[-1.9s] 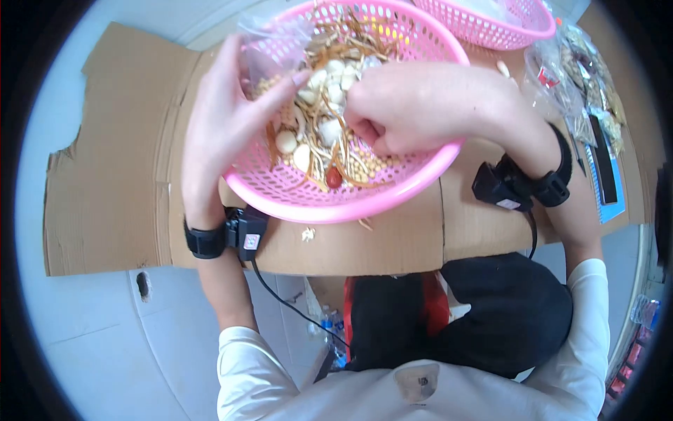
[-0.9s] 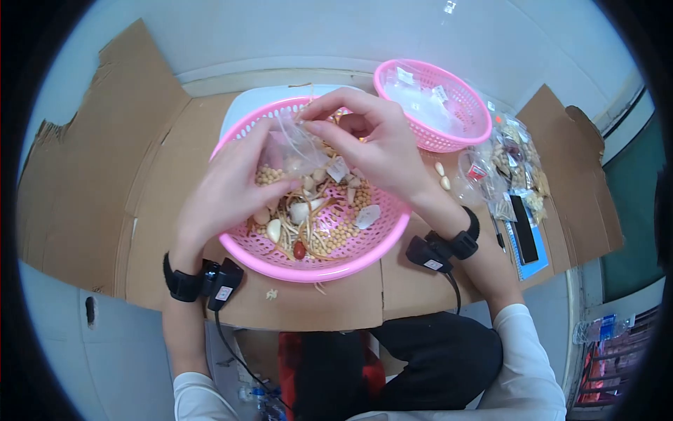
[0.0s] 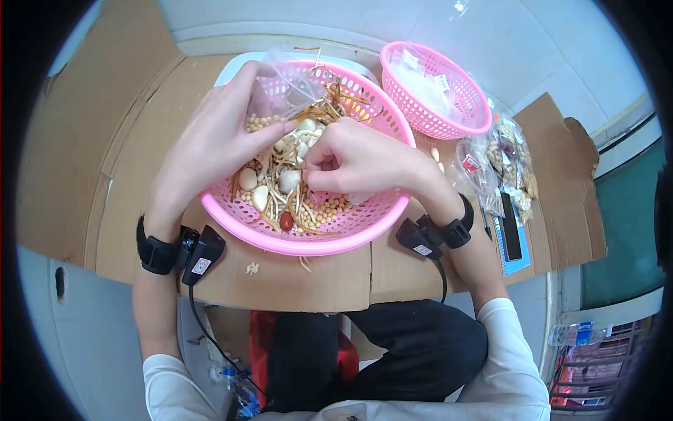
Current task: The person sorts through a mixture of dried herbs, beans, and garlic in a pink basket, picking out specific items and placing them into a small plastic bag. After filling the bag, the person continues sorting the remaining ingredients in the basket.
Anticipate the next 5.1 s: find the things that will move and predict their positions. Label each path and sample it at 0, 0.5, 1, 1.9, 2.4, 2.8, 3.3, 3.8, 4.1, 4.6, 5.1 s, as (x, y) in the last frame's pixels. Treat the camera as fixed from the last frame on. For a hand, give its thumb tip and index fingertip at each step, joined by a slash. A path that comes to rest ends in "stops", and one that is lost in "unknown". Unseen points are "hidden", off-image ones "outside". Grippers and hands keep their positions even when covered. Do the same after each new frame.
small clear zip bag of soybeans: (280, 99) (280, 96) (280, 96) (286, 116) (276, 100) (272, 99) (272, 99) (265, 103) (268, 107) (280, 118) (281, 132)
left hand: (282, 125)/(272, 71) (287, 124)/(270, 82) (287, 125)/(266, 88) (283, 155)/(282, 80) (286, 128)/(271, 64) (289, 113)/(259, 54) (286, 117)/(267, 58) (268, 92)/(249, 38) (267, 110)/(264, 48) (282, 133)/(291, 55) (289, 99)/(288, 86)
right hand: (316, 180)/(321, 185) (320, 200)/(317, 194) (309, 188)/(320, 185) (320, 99)/(311, 85) (348, 87)/(333, 100) (320, 186)/(317, 191) (323, 209)/(326, 204) (316, 93)/(325, 113) (340, 67)/(337, 59) (319, 108)/(298, 99) (314, 98)/(307, 100)

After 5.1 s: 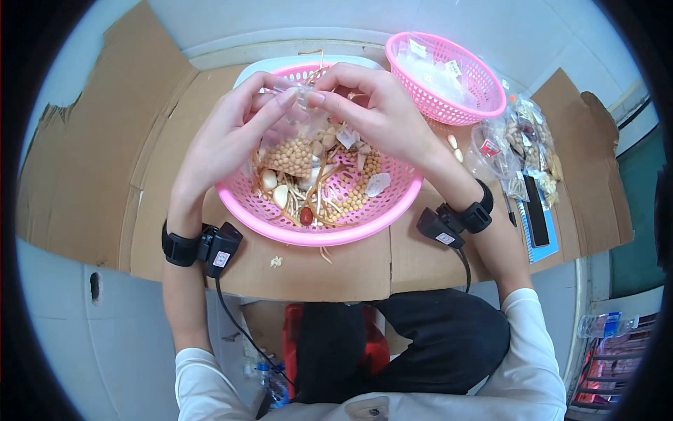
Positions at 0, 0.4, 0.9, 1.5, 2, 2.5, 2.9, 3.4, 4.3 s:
left hand: (293, 104)/(293, 91) (308, 145)/(296, 94) (306, 124)/(288, 85) (307, 132)/(292, 82) (307, 133)/(288, 82) (314, 158)/(300, 102) (315, 154)/(303, 103) (307, 132)/(292, 100) (308, 131)/(290, 100)
right hand: (316, 100)/(311, 102) (323, 83)/(313, 96) (335, 188)/(345, 183) (352, 204)/(357, 197) (322, 104)/(333, 108) (322, 103)/(318, 88) (320, 109)/(313, 97) (338, 184)/(349, 177) (358, 210)/(356, 206)

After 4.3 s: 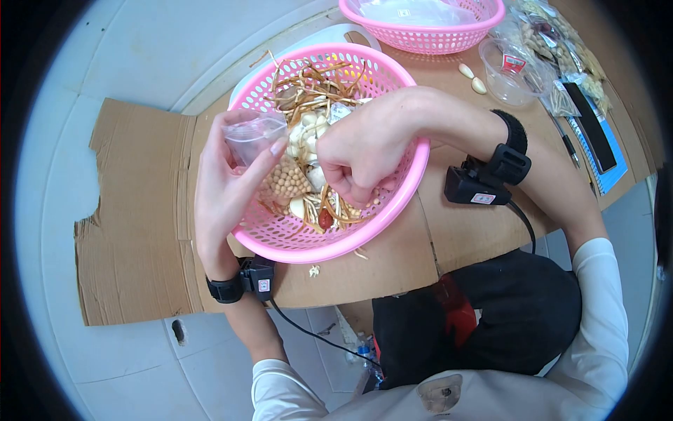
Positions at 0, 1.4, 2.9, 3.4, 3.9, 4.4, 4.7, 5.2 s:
left hand: (282, 141)/(257, 118) (281, 141)/(256, 116) (293, 156)/(260, 107) (288, 152)/(261, 108) (282, 146)/(258, 107) stops
right hand: (372, 197)/(371, 192) (372, 198)/(373, 190) (268, 116)/(250, 108) (269, 96)/(265, 96) (351, 169)/(365, 158) (377, 190)/(376, 189) (347, 186)/(351, 181) (271, 91)/(270, 82)

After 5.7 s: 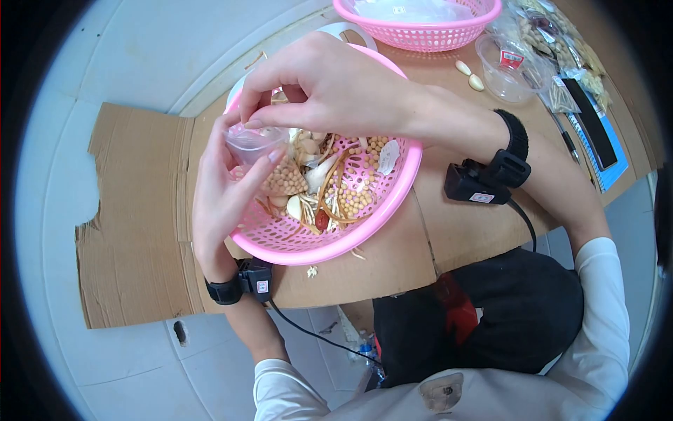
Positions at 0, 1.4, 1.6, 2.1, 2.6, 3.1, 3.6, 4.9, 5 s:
right hand: (261, 119)/(244, 109) (351, 188)/(363, 174) (365, 195)/(366, 186) (369, 194)/(370, 192) (348, 187)/(346, 184) (335, 165)/(335, 165) (272, 95)/(268, 90) (280, 94)/(293, 97) (300, 120)/(324, 122)

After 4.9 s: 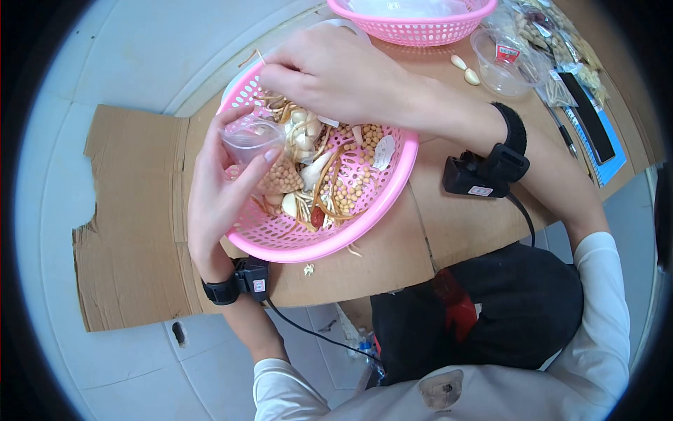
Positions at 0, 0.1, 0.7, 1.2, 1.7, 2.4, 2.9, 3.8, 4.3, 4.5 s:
right hand: (273, 90)/(287, 94) (294, 116)/(319, 119) (362, 192)/(359, 187) (367, 196)/(364, 190) (340, 183)/(342, 179) (256, 127)/(255, 115) (268, 93)/(276, 92) (363, 201)/(366, 192) stops

